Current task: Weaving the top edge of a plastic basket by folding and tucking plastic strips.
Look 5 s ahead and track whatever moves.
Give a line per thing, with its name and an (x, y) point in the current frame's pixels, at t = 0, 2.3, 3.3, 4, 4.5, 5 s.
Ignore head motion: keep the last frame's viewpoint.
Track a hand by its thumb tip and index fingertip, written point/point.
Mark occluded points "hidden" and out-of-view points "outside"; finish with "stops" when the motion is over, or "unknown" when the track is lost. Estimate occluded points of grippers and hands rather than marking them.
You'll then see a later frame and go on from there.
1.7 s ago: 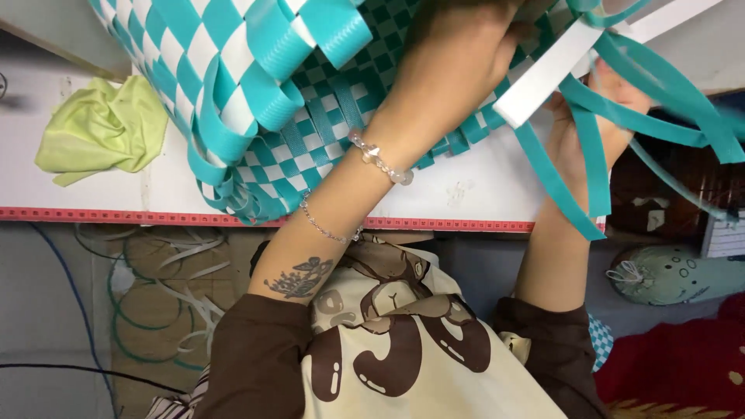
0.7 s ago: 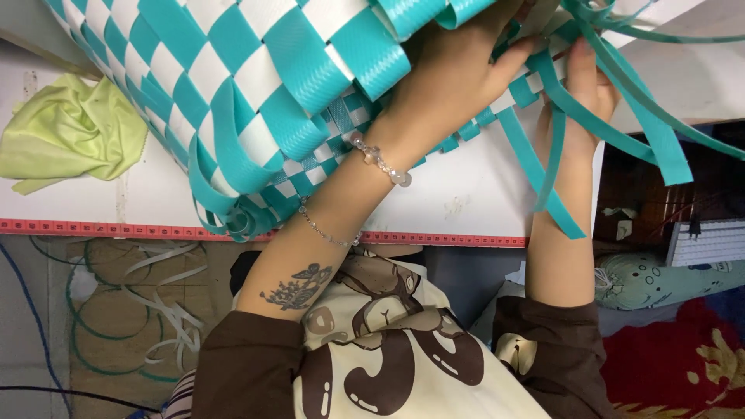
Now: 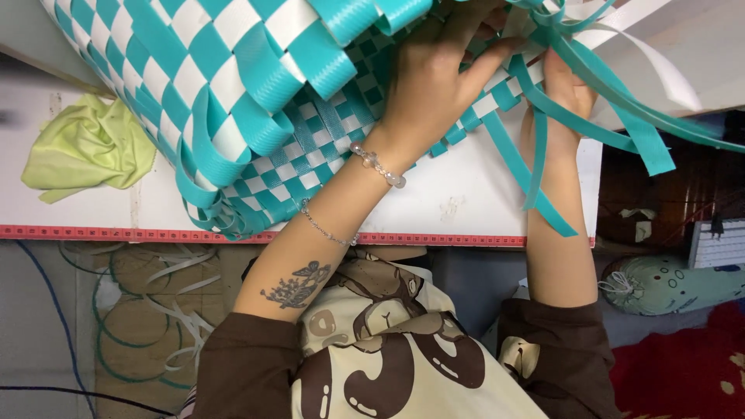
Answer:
teal and white woven plastic basket: (297, 93) (295, 51) (290, 56) (286, 52) (289, 47) (292, 49)
left hand: (517, 44)/(504, 10) (510, 46)/(498, 11) (497, 40)/(495, 11) (499, 38)/(481, 7) (504, 38)/(507, 41) (516, 47)/(518, 58)
right hand: (558, 47)/(556, 24) (465, 282)/(464, 275) (495, 100)/(500, 96) (473, 112)/(485, 102) (476, 138)/(501, 96) (526, 128)/(516, 101)

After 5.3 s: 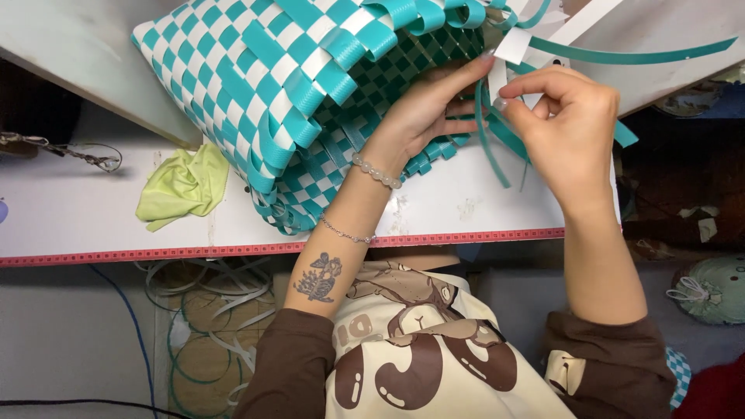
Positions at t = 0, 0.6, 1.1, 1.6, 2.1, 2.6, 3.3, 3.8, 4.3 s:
teal and white woven plastic basket: (317, 93) (315, 90) (325, 86) (330, 77) (336, 71) (325, 125) (446, 95) (450, 109) (474, 112)
left hand: (491, 62)/(498, 76) (481, 55)/(488, 73) (470, 54)/(476, 67) (468, 57)/(443, 17) (441, 138)/(446, 61) (421, 368)/(456, 238) (381, 178)/(398, 187) (466, 267)/(432, 235) (469, 254)/(429, 247)
right hand: (510, 102)/(504, 97) (510, 86)/(507, 92) (510, 86)/(496, 68) (642, 100)/(633, 75) (502, 97)/(501, 97) (508, 325)/(443, 251) (481, 207)/(521, 178) (534, 167)/(549, 149) (548, 162)/(548, 146)

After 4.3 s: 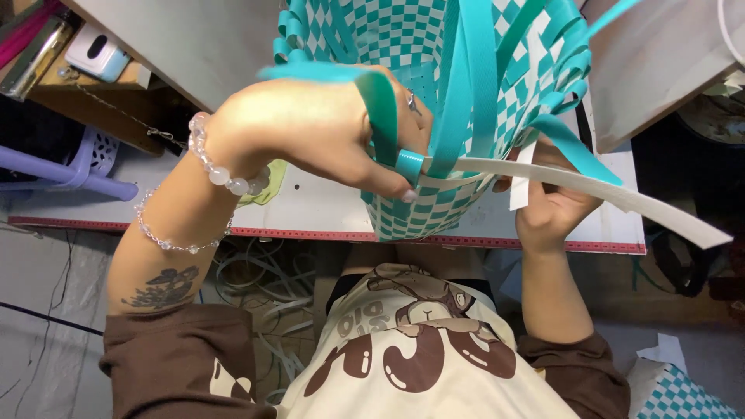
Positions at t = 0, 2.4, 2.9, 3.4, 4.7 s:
teal and white woven plastic basket: (440, 105) (369, 123) (374, 129) (379, 130) (383, 132)
left hand: (415, 194)/(387, 187) (331, 238)/(329, 210) (347, 210)/(332, 208) (380, 198)/(324, 198) (388, 210)/(364, 175)
right hand: (524, 156)/(524, 143) (379, 165)/(367, 170) (393, 179)/(388, 187) (415, 189)/(410, 207) (426, 189)/(425, 196)

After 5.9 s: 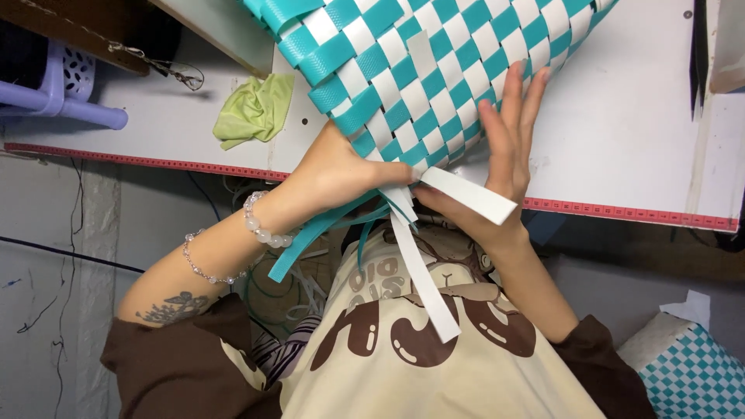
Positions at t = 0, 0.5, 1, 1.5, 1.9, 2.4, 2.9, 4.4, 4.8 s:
teal and white woven plastic basket: (419, 64) (410, 60) (420, 70) (426, 76) (425, 76) (426, 76) (419, 76) (426, 80) (428, 87)
left hand: (414, 174)/(400, 108) (411, 174)/(406, 136) (405, 172)/(392, 137) (407, 176)/(390, 121) (410, 175)/(395, 123) (410, 178)/(397, 133) (410, 178)/(399, 143) (415, 189)/(393, 173) (418, 190)/(383, 191)
right hand: (409, 180)/(485, 104) (417, 168)/(473, 110) (427, 182)/(422, 187) (484, 172)/(473, 202) (451, 194)/(459, 219) (439, 177)/(449, 207) (447, 165)/(458, 178) (417, 132)/(420, 132) (451, 178)/(462, 173)

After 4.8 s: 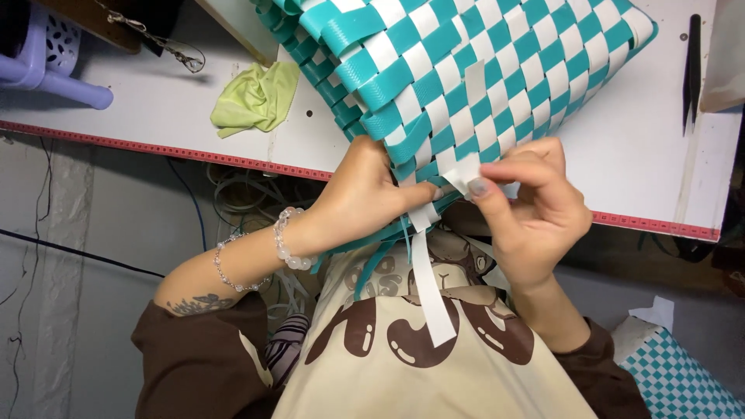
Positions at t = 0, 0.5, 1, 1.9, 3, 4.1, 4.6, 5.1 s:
teal and white woven plastic basket: (454, 81) (449, 83) (445, 80) (445, 81) (450, 86) (478, 70) outside (480, 143)
left hand: (435, 185)/(401, 184) (439, 190)/(426, 184) (430, 189)/(428, 156) (431, 193)/(428, 148) (439, 195)/(444, 124) unknown
right hand: (476, 174)/(487, 169) (465, 152)/(468, 152) (439, 197)/(439, 167) (438, 201)/(441, 188) (435, 114)/(440, 95) (475, 138)/(641, 15) (511, 109)/(611, 50) (484, 118)/(528, 152)

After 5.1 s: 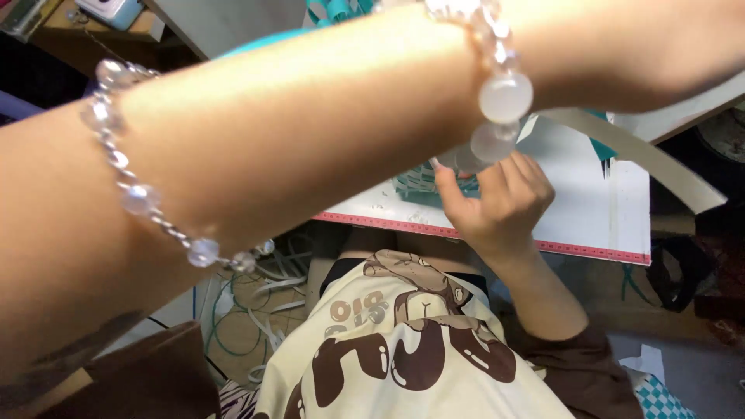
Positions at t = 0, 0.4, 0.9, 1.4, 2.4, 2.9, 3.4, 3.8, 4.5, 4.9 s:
teal and white woven plastic basket: (436, 180) (454, 31) (473, 58) (481, 46) (406, 4) (400, 18) (400, 11) (404, 18) (427, 18) (457, 24)
left hand: (733, 61)/(702, 73) (734, 94)/(702, 94) (442, 174)/(461, 137) (490, 112)/(510, 36) (433, 27)/outside (415, 16)/outside (364, 38)/outside (373, 40)/outside (406, 9)/outside (392, 5)/outside
right hand: (438, 161)/(473, 187) (513, 170)/(502, 132) (458, 154)/(477, 141) (466, 150)/(481, 140) outside (480, 20)/(468, 4) (483, 27)/(472, 1) (489, 36)/(492, 19) (481, 15)/(485, 17) (547, 8)/(557, 5)

